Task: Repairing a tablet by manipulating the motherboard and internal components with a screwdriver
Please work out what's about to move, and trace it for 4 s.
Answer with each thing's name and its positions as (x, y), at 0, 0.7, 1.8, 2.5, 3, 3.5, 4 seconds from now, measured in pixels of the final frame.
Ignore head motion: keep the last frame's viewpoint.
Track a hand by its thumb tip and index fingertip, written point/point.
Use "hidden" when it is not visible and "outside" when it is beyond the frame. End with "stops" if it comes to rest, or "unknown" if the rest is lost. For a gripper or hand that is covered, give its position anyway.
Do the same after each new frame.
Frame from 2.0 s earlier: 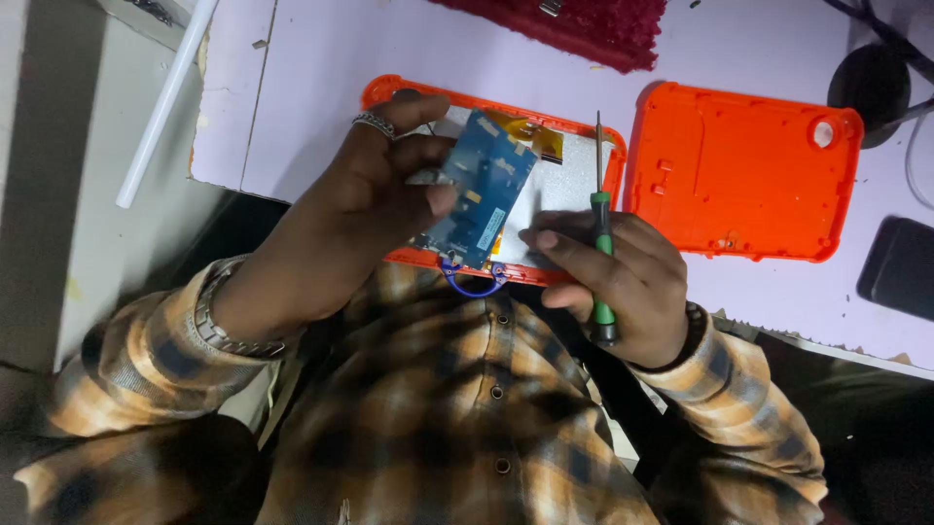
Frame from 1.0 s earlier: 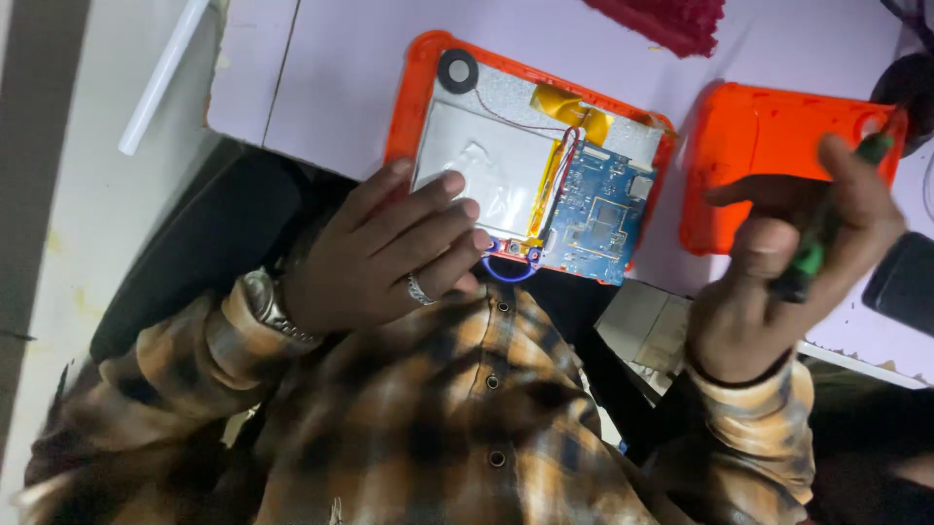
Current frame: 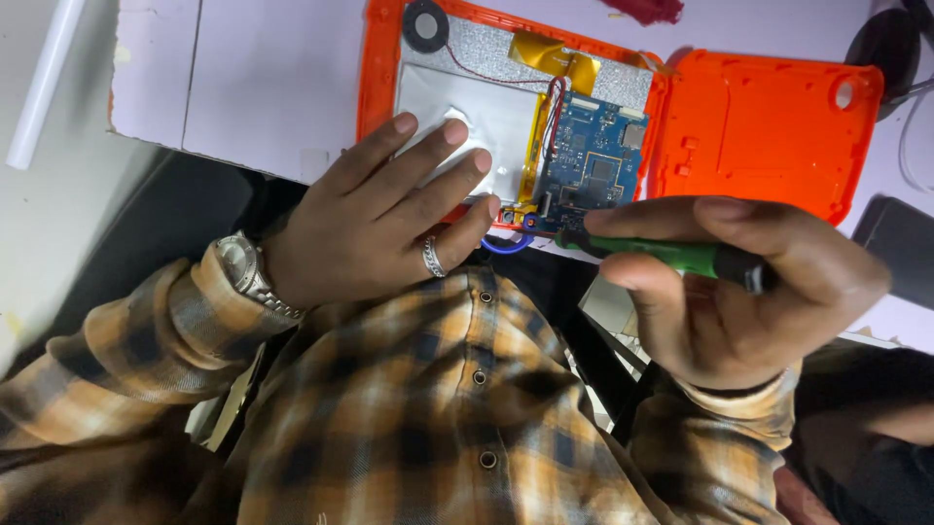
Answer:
green and black screwdriver: (649, 252) (647, 251) (620, 264) (605, 265) (579, 263) (614, 267) (582, 257)
left hand: (493, 214)/(486, 206) (492, 220)/(488, 206) (489, 219)/(490, 206) (489, 218)/(486, 207) (488, 224)/(490, 208) (476, 285)/(481, 201) (480, 283)/(482, 202)
right hand: (613, 247)/(743, 211) (611, 253)/(712, 221) (614, 287)/(660, 209) (616, 301)/(638, 238) (602, 312)/(618, 248) (601, 291)/(628, 226) (609, 285)/(608, 248)

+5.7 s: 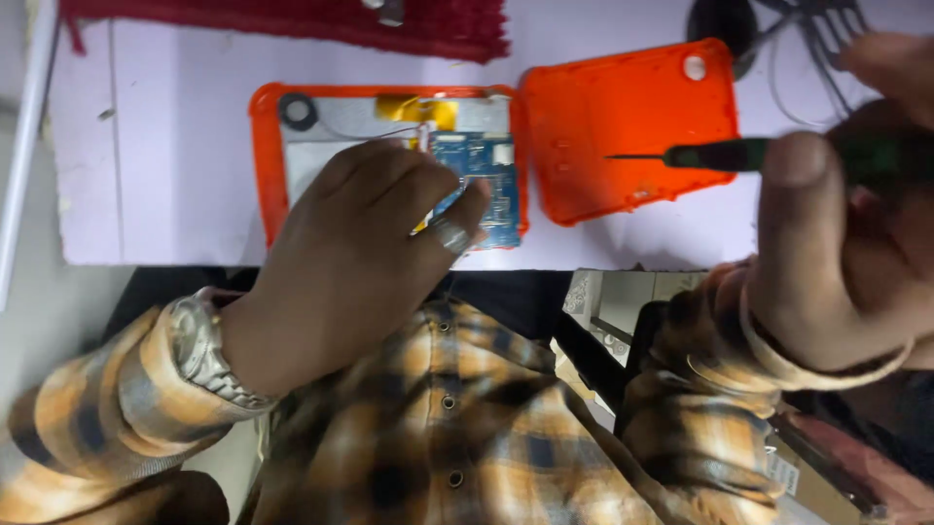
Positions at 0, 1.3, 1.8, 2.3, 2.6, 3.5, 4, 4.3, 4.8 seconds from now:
green and black screwdriver: (744, 155) (660, 202) (500, 234) (495, 232) (457, 233) (451, 250) (435, 246) (439, 243) (449, 254)
left hand: (443, 217)/(476, 190) (389, 156)/(383, 140) (412, 308)/(389, 219) (418, 285)/(387, 215) (411, 283)/(385, 221) (420, 281)/(390, 210) stops
right hand: (807, 145)/(858, 61) (673, 206)/(697, 140) (496, 231)/(507, 195) (490, 224)/(505, 201) (463, 224)/(479, 189) (463, 262)/(471, 239) (446, 262)/(464, 246) (443, 250)/(476, 246) (430, 279)/(465, 233)

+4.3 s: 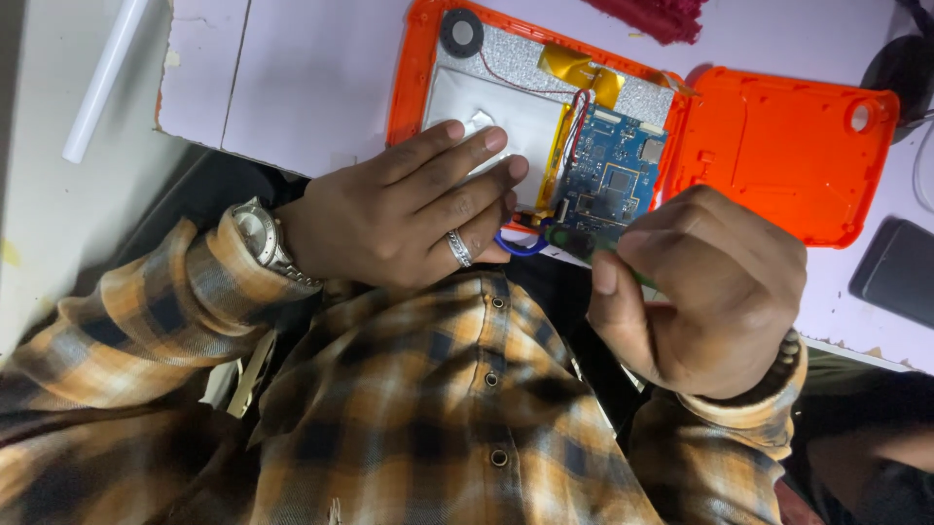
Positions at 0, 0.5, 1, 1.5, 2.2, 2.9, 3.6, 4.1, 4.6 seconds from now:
green and black screwdriver: (587, 246) (596, 262) (610, 259) (574, 243) (573, 247) (644, 259) (735, 267) (551, 234) (558, 238)
left hand: (520, 269)/(518, 186) (518, 270)/(515, 188) (520, 271)/(515, 188) (517, 271)/(518, 191) (518, 270)/(517, 190) (520, 270)/(520, 192) (519, 268)/(512, 198) (506, 304)/(512, 199) (516, 276)/(509, 202)
right hand: (601, 259)/(620, 259) (573, 286)/(614, 243) (607, 284)/(618, 221) (581, 285)/(603, 222) (580, 288)/(602, 235) (635, 265)/(648, 212) (771, 293)/(805, 216) (524, 248)/(560, 215) (523, 247)/(547, 208)

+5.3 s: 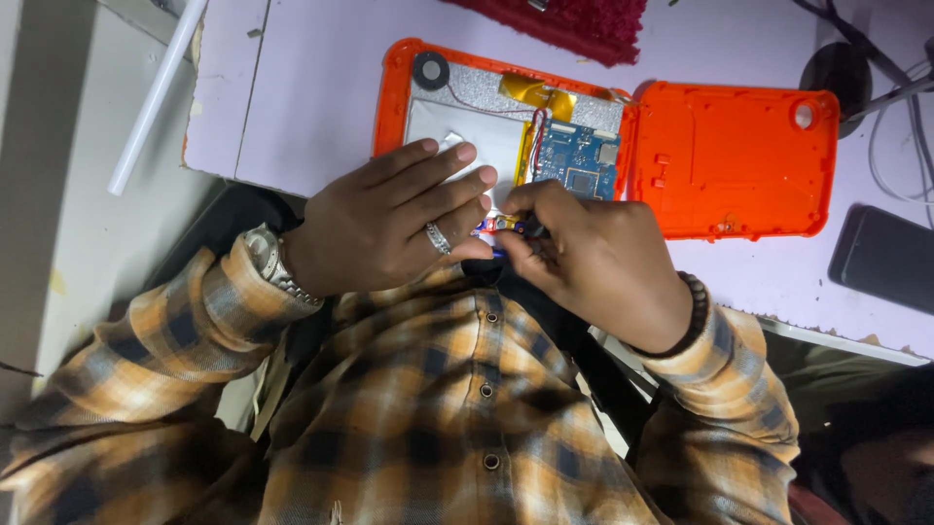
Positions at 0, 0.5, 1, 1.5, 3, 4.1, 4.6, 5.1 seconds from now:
green and black screwdriver: (531, 227) (527, 239) (523, 230) (531, 222) (559, 219) (544, 227) (549, 227) (571, 210)
small orange plastic bracket: hidden hidden (493, 230) (500, 222) (514, 217) (513, 227) (508, 220) (511, 217)
left hand: (499, 258)/(487, 198) (498, 255)/(487, 201) (504, 272)/(497, 154) (509, 303)/(514, 55) (509, 254)/(519, 205) (504, 228)/(505, 225) (499, 222)/(505, 215) (504, 221)/(510, 211)
right hand: (501, 240)/(515, 204) (504, 239)/(507, 219) (508, 243)/(513, 211) (512, 234)/(518, 207) (521, 235)/(530, 206) (512, 239)/(529, 215) (513, 238)/(523, 213) (550, 229)/(559, 184)

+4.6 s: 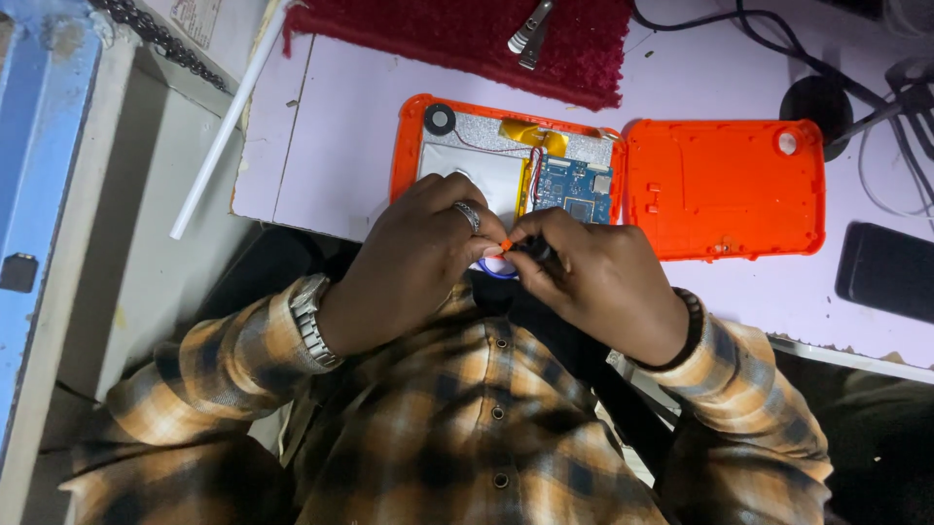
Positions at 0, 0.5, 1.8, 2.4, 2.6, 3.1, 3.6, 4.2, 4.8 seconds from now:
green and black screwdriver: (540, 249) (556, 232) (618, 231) (747, 217) (811, 215) (880, 164) (893, 228) (751, 252) (751, 252)
left hand: (496, 246)/(502, 240) (501, 246)/(507, 237) (501, 243)/(505, 237) (519, 267)/(509, 224) (581, 264)/(593, 214) (698, 153)/(675, 163) (615, 192)/(584, 204) (509, 340)/(539, 217) (522, 297)/(534, 192)
right hand: (511, 261)/(518, 239) (540, 251)/(548, 211) (679, 209)/(695, 211) (855, 180)/(846, 190) (911, 162)/(911, 166) outside outside/(876, 191) (572, 274)/(578, 221) (546, 266)/(560, 192)

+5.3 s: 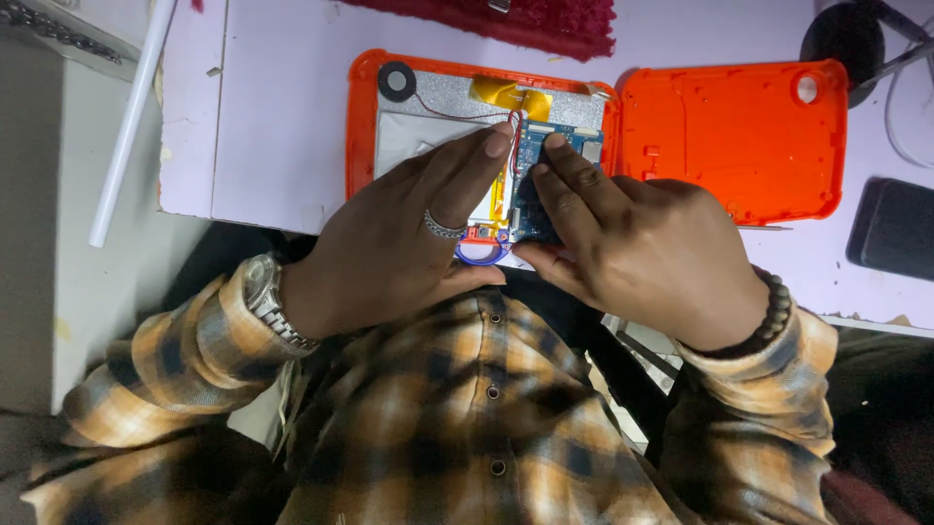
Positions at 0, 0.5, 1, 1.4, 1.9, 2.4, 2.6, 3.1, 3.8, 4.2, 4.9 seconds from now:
blue circuit board: (555, 178) (558, 178) (553, 171) (545, 187) (512, 96) (512, 100) (512, 99) (509, 99) (514, 146) (515, 149) (508, 146)
opened orange tablet body with battery: (482, 150) (482, 150) (482, 150) (482, 150) (482, 150) (482, 150) (482, 150) (478, 165) (470, 176) stops
left hand: (511, 281)/(501, 147) (516, 304)/(514, 151) (514, 227)/(523, 210) (489, 195)/(489, 178) (450, 143)/(445, 138) (428, 134)/(434, 137) (424, 134)/(427, 136) (428, 138)/(427, 144) (437, 168)/(430, 166) (455, 186)/(437, 160) (484, 204)/(475, 121)
right hand: (516, 251)/(540, 167) (519, 248)/(551, 176) (513, 243)/(547, 201) (598, 269)/(609, 164) (670, 206)/(645, 96) (664, 255)/(672, 164) (596, 166)/(620, 136) (508, 279)/(545, 219) (455, 284)/(517, 259) (459, 281)/(517, 261) (552, 278)/(631, 161)

